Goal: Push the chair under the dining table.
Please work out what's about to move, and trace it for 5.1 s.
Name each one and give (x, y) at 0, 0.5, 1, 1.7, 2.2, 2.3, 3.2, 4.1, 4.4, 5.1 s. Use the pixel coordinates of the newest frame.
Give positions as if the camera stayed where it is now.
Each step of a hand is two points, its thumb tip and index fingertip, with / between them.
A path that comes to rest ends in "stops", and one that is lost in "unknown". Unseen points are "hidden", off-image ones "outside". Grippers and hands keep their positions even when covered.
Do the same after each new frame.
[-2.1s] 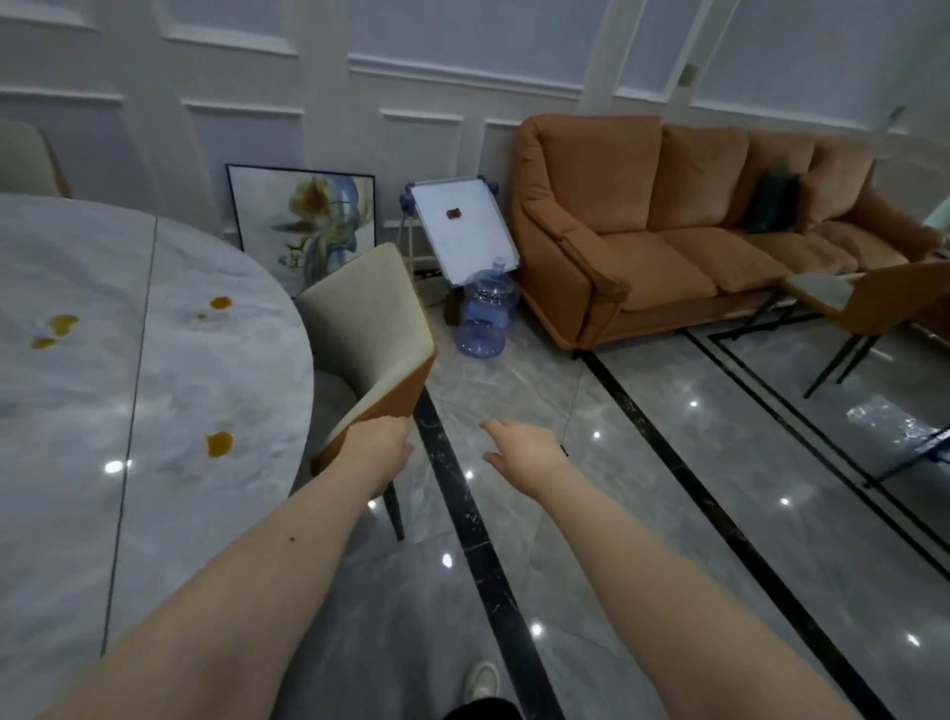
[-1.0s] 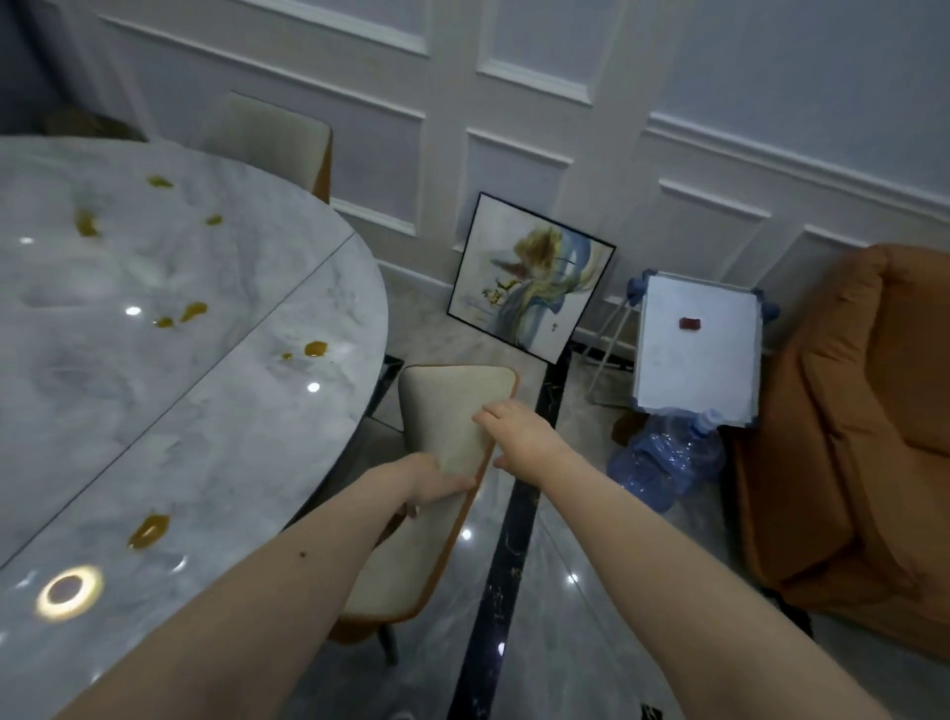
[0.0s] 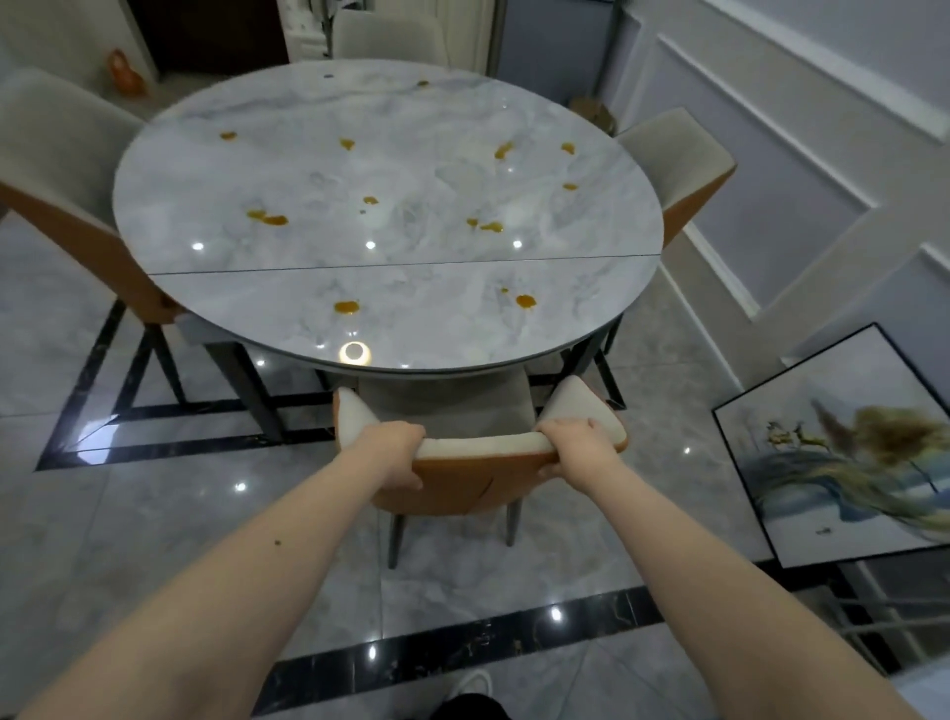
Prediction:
left hand: (424, 481)/(421, 440) (413, 470)/(413, 443) (425, 465)/(421, 441) (425, 468)/(420, 443) (428, 470)/(420, 449) (426, 469)/(420, 449) (419, 468)/(416, 446) (423, 472)/(412, 451) (421, 473)/(412, 451) (481, 469)/(459, 441)
right hand: (539, 466)/(537, 432) (555, 449)/(538, 431) (575, 441)/(548, 424) (566, 445)/(547, 426) (573, 448)/(553, 431) (573, 448)/(553, 431) (564, 448)/(550, 436) (567, 448)/(548, 433) (566, 450)/(547, 432) (552, 456)/(551, 433)

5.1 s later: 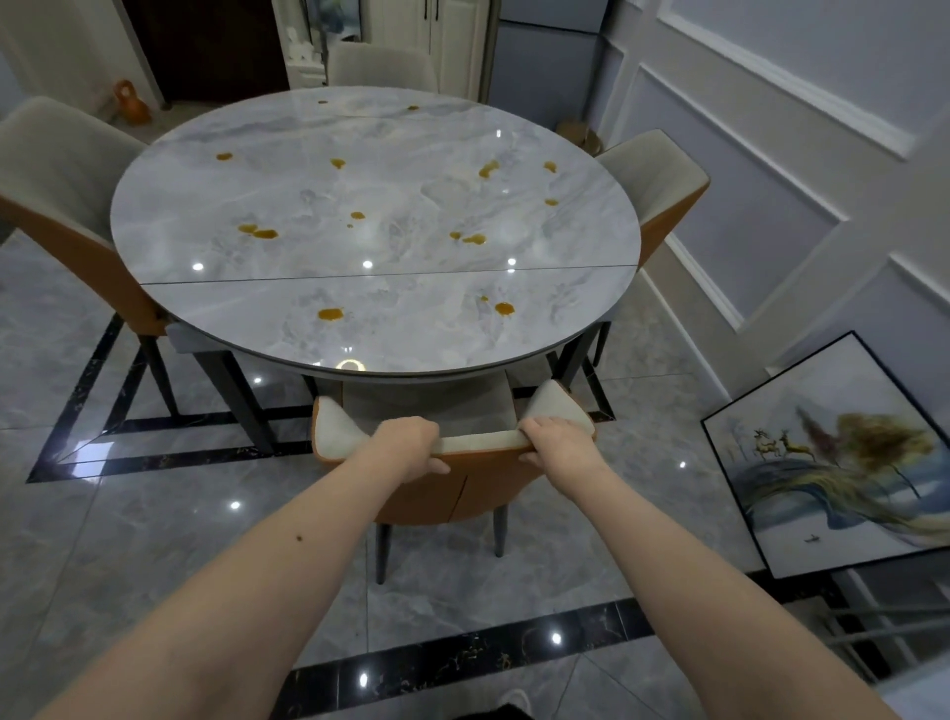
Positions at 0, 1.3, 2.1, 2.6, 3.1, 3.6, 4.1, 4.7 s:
beige and orange dining chair: (453, 460) hidden hidden hidden hidden hidden (760, 127) (760, 127)
beige and orange dining chair: (656, 186) (656, 186) (680, 169) (655, 171) (641, 194) (641, 197) (649, 197) (650, 198)
left hand: (450, 462)/(431, 437) (729, 283)/(715, 284) (747, 165)/(730, 172) (711, 158)/(693, 168) (702, 176)/(677, 184) (705, 173)/(686, 178) (715, 169)/(698, 177) (719, 168)/(695, 179)
right hand: (520, 450)/(520, 428) (808, 296)/(803, 281) (773, 180)/(764, 170) (713, 148)/(696, 140) (679, 162)/(664, 164) (682, 163)/(669, 166) (689, 160)/(679, 164) (693, 158)/(683, 162)

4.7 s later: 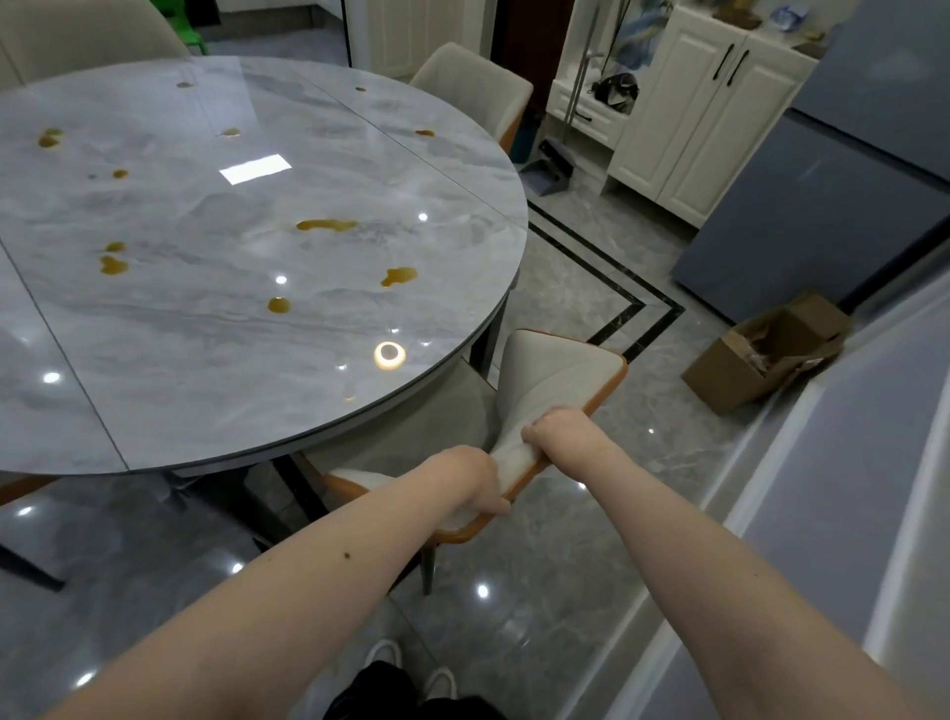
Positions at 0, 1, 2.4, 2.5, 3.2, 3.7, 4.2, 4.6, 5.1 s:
beige and orange dining chair: (490, 442) (518, 437) (543, 418) (542, 418) (536, 418) (536, 419) (541, 420) (580, 27) (580, 27)
left hand: (513, 505)/(477, 477) (518, 501)/(480, 478) (503, 496)/(483, 480) (500, 498)/(484, 480) (496, 487)/(482, 475) (496, 490)/(483, 476) (525, 498)/(485, 468) (564, 358)/(535, 349) (648, 222)/(623, 217)
right hand: (548, 445)/(532, 435) (544, 469)/(530, 441) (565, 436)/(546, 416) (565, 436)/(545, 417) (563, 435)/(544, 413) (560, 435)/(541, 413) (568, 439)/(544, 413) (597, 338)/(573, 319) (670, 202)/(651, 187)

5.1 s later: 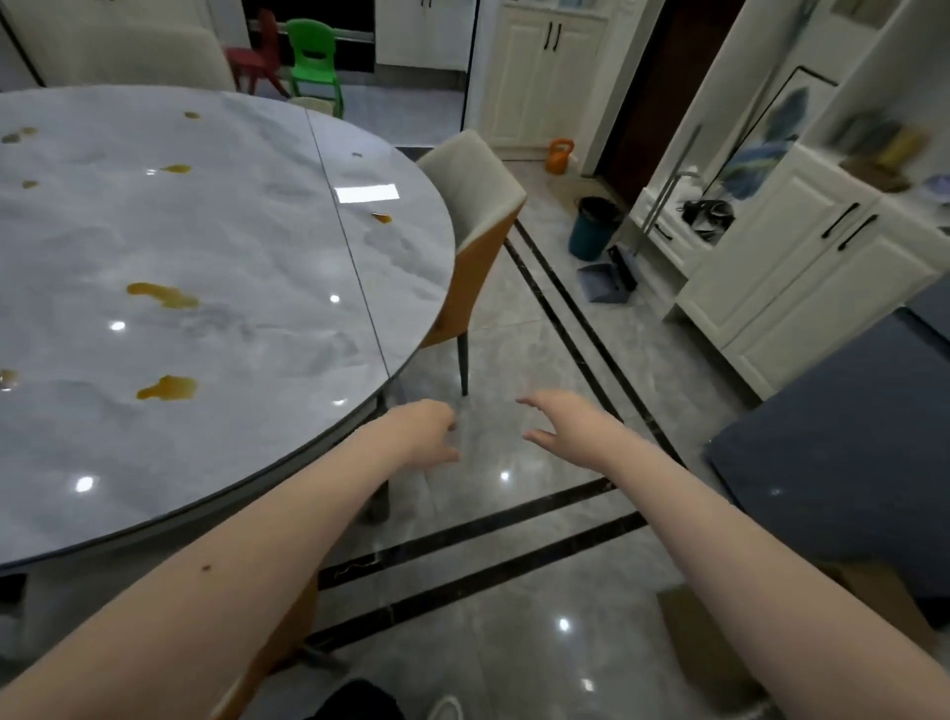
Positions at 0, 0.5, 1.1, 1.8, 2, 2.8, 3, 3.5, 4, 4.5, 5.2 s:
beige and orange dining chair: (472, 223) (472, 223) (487, 184) (471, 190) (471, 197) (496, 198) (497, 198) (500, 195) (503, 190) (507, 184) (515, 173)
left hand: (466, 451)/(455, 421) (529, 300)/(515, 292) (541, 179)/(522, 180) (512, 175)/(495, 184) (511, 178)/(495, 187) (530, 186)/(516, 191) (533, 192)/(517, 198) (536, 196)/(519, 203) (534, 196)/(516, 200) (535, 196)/(518, 200) (535, 187)/(518, 196)
right hand: (521, 430)/(516, 392) (561, 289)/(554, 265) (566, 182)/(554, 166) (503, 161)/(481, 157) (497, 163)/(479, 166) (514, 163)/(505, 167) stops

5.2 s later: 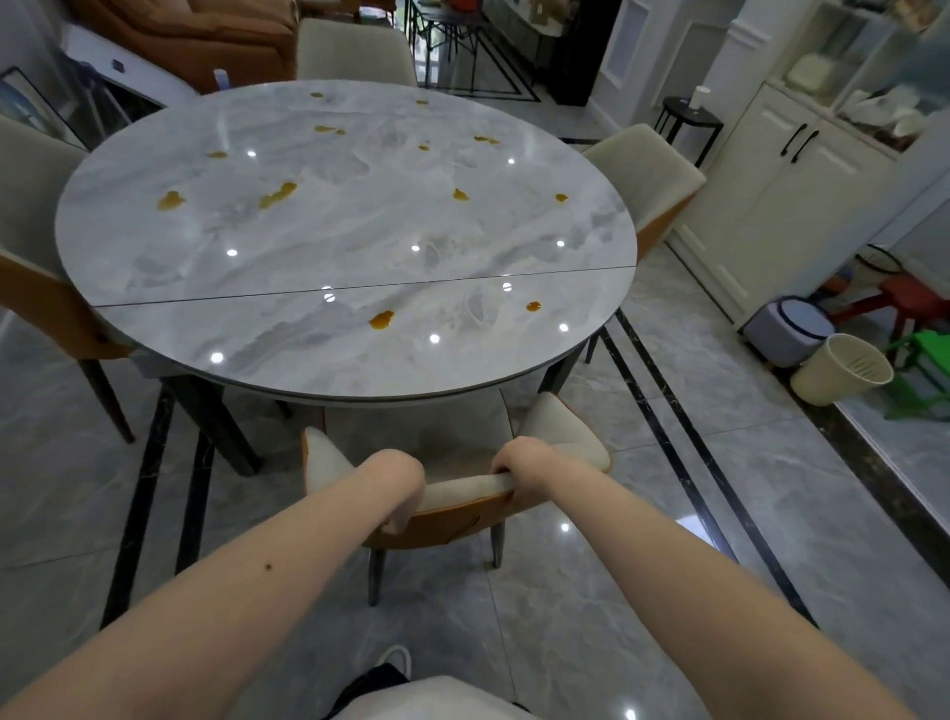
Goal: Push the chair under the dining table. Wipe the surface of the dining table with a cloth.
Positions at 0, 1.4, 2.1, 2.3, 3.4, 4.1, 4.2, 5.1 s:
left hand: (389, 517)/(397, 493) (704, 511)/(688, 481) outside outside unknown
right hand: (507, 502)/(494, 484) (752, 536)/(745, 500) outside outside unknown

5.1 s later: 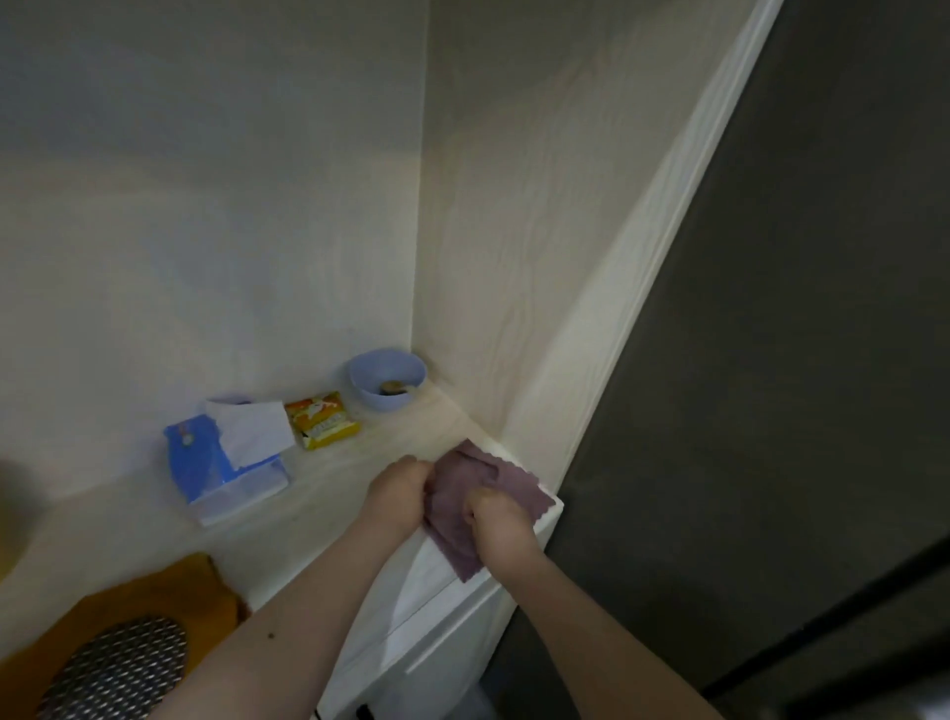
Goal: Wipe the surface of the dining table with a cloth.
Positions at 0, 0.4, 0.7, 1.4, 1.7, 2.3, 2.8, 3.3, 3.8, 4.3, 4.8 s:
mauve cleaning cloth: (475, 497) (515, 534) (662, 693) hidden hidden hidden hidden hidden hidden hidden hidden
left hand: (424, 483)/(432, 482) (483, 492)/(499, 486) (726, 637)/(754, 636) unknown
right hand: (475, 513)/(480, 537) (550, 541)/(546, 544) outside unknown

